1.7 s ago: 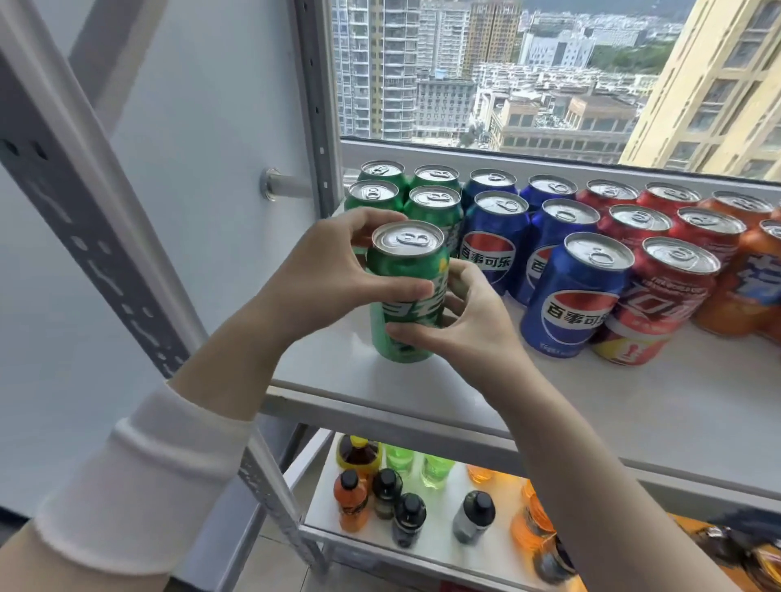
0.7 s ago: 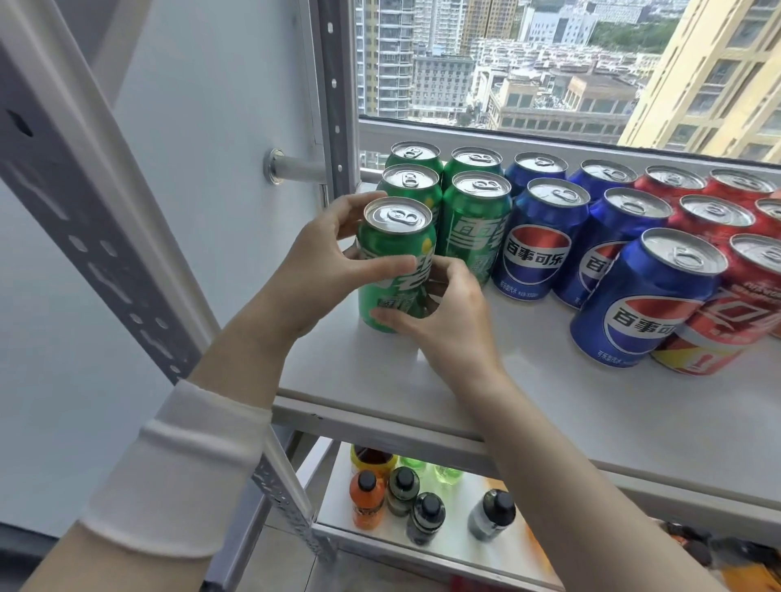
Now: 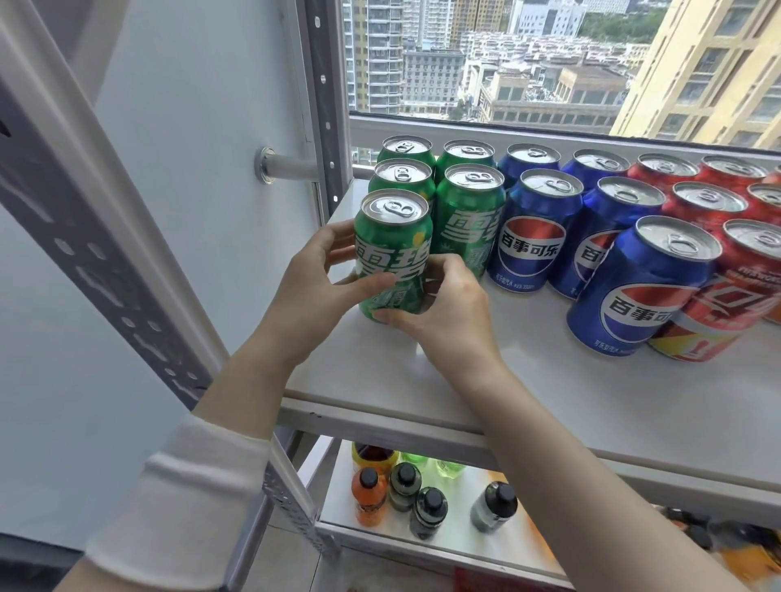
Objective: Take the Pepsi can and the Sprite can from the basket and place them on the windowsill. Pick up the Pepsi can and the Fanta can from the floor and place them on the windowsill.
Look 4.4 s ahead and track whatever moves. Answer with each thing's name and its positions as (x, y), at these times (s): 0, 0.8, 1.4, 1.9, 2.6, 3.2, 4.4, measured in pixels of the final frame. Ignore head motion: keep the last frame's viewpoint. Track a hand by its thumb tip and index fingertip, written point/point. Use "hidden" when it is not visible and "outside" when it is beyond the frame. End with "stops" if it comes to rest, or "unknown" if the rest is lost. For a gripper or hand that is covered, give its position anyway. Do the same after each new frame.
left hand: (392, 276)/(370, 224) (379, 331)/(337, 265) outside outside outside outside outside
right hand: (368, 308)/(412, 262) (425, 367)/(469, 297) outside outside outside outside outside

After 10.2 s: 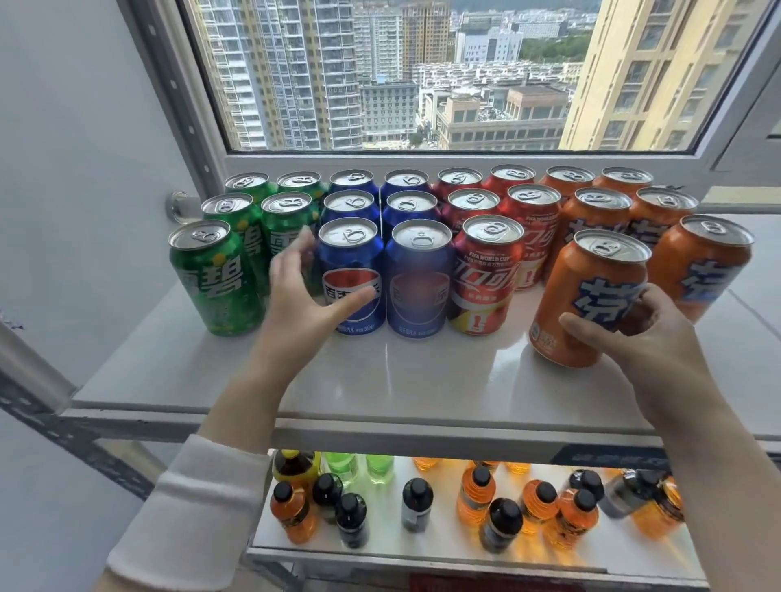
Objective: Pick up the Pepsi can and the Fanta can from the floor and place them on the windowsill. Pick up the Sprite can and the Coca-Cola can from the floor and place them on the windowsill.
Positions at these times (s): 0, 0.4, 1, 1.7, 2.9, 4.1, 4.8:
orange Fanta can: (588, 299) (590, 310) (606, 298) (595, 286) (588, 279) (603, 273) (603, 273)
left hand: (383, 290)/(319, 230) (672, 295)/(638, 199) (709, 301)/(684, 223) (676, 283)/(675, 218) (654, 283)/(657, 208) (652, 512)/(630, 409) outside
right hand: (561, 323)/(592, 281) (580, 336)/(621, 284) (639, 329)/(685, 270) (713, 314)/(760, 284) (689, 288)/(737, 255) (708, 522)/(778, 459) outside

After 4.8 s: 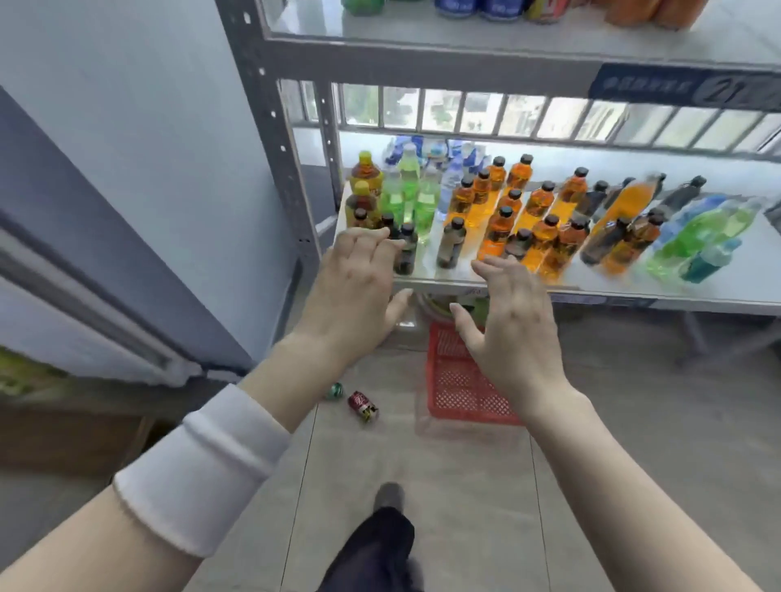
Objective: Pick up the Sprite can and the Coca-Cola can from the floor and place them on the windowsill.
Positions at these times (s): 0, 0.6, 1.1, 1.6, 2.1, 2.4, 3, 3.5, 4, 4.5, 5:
green Sprite can: (334, 391) (334, 391) (334, 391) (334, 391) (334, 391) (325, 394) (324, 396) (312, 366) (302, 290) (402, 195) (451, 94)
red Coca-Cola can: (362, 406) (362, 406) (362, 406) (362, 406) (362, 406) (358, 411) (355, 410) (345, 384) (355, 310) (471, 211) (526, 100)
left hand: (409, 289)/(390, 254) (247, 446)/(240, 392) (224, 446)/(224, 405) (297, 409)/(298, 393) (321, 404)/(317, 383) (323, 404)/(327, 380) (329, 399)/(325, 394) (316, 367)/(318, 366) (304, 297)/(309, 282) (415, 196)/(405, 180) (472, 88)/(456, 76)
right hand: (456, 307)/(477, 269) (309, 459)/(333, 416) (299, 473)/(318, 437) (337, 423)/(356, 406) (353, 416)/(371, 402) (347, 418)/(360, 409) (344, 413)/(355, 408) (330, 380)/(346, 386) (331, 300)/(367, 308) (443, 213)/(481, 196) (513, 85)/(531, 85)

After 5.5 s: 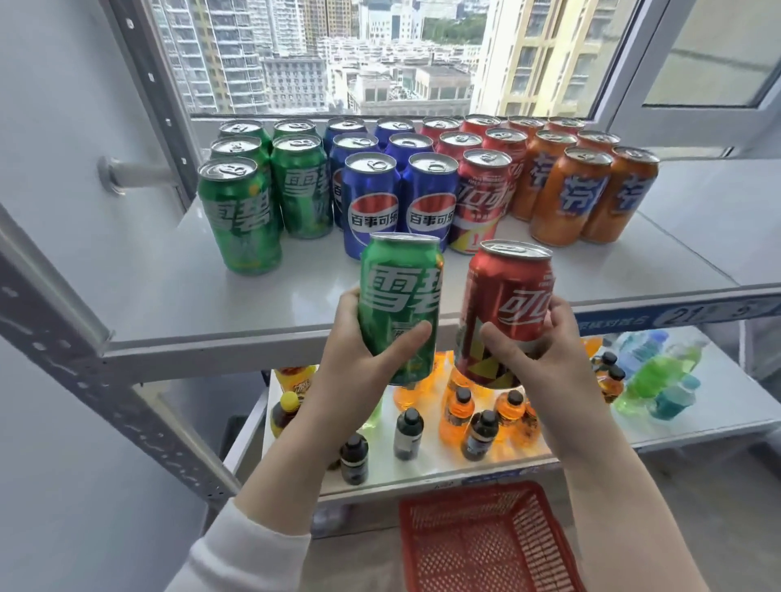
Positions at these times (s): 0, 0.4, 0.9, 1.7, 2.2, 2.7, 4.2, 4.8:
green Sprite can: (399, 309) (454, 262) (477, 244) (466, 232) (458, 229) (451, 234) (328, 191) (313, 207)
red Coca-Cola can: (503, 314) (561, 245) (547, 227) (549, 226) (535, 205) (529, 202) (516, 237) (516, 237)
left hand: (429, 330)/(399, 292) (476, 284)/(433, 253) (499, 258)/(443, 235) (489, 251)/(445, 219) (485, 247)/(444, 216) (491, 249)/(440, 218) (361, 216)/(317, 163) (261, 192)/(199, 138)
right hand: (485, 335)/(509, 286) (533, 264)/(578, 217) (524, 247)/(565, 200) (555, 212)/(536, 169) (536, 187)/(524, 153) (531, 178)/(528, 147) (342, 133)/(295, 96) (290, 181)/(284, 144)

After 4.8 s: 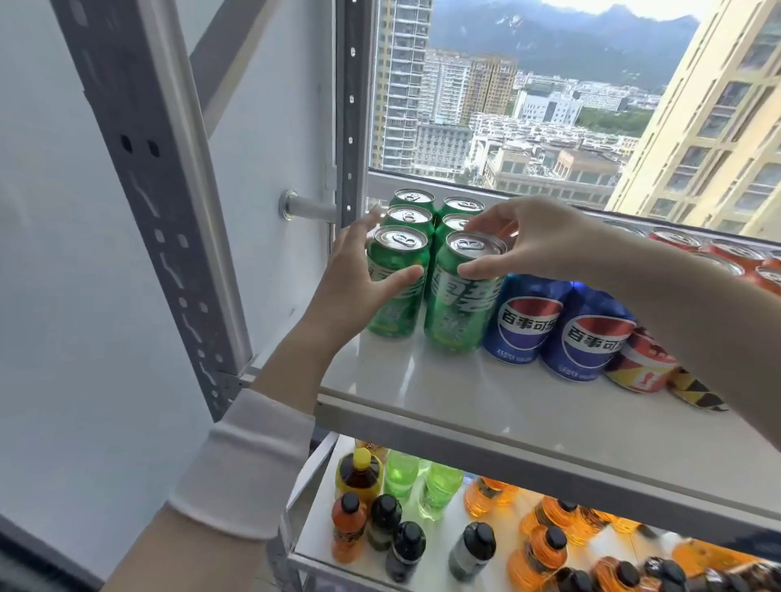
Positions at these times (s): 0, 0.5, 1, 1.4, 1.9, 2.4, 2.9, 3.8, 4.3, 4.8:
green Sprite can: (464, 293) (458, 297) (456, 300) (455, 304) stops
left hand: (419, 267)/(379, 205) (415, 274)/(389, 222) (411, 280)/(391, 223) (410, 282)/(390, 226) (410, 282)/(390, 228) (433, 189)/(397, 148) (430, 230)/(420, 198) (432, 233)/(428, 206) stops
right hand: (455, 268)/(456, 226) (450, 273)/(452, 236) (444, 280)/(442, 243) (444, 287)/(443, 249) (445, 291)/(442, 246) (462, 223)/(464, 196) (445, 235)/(445, 204) (442, 241)/(448, 216) stops

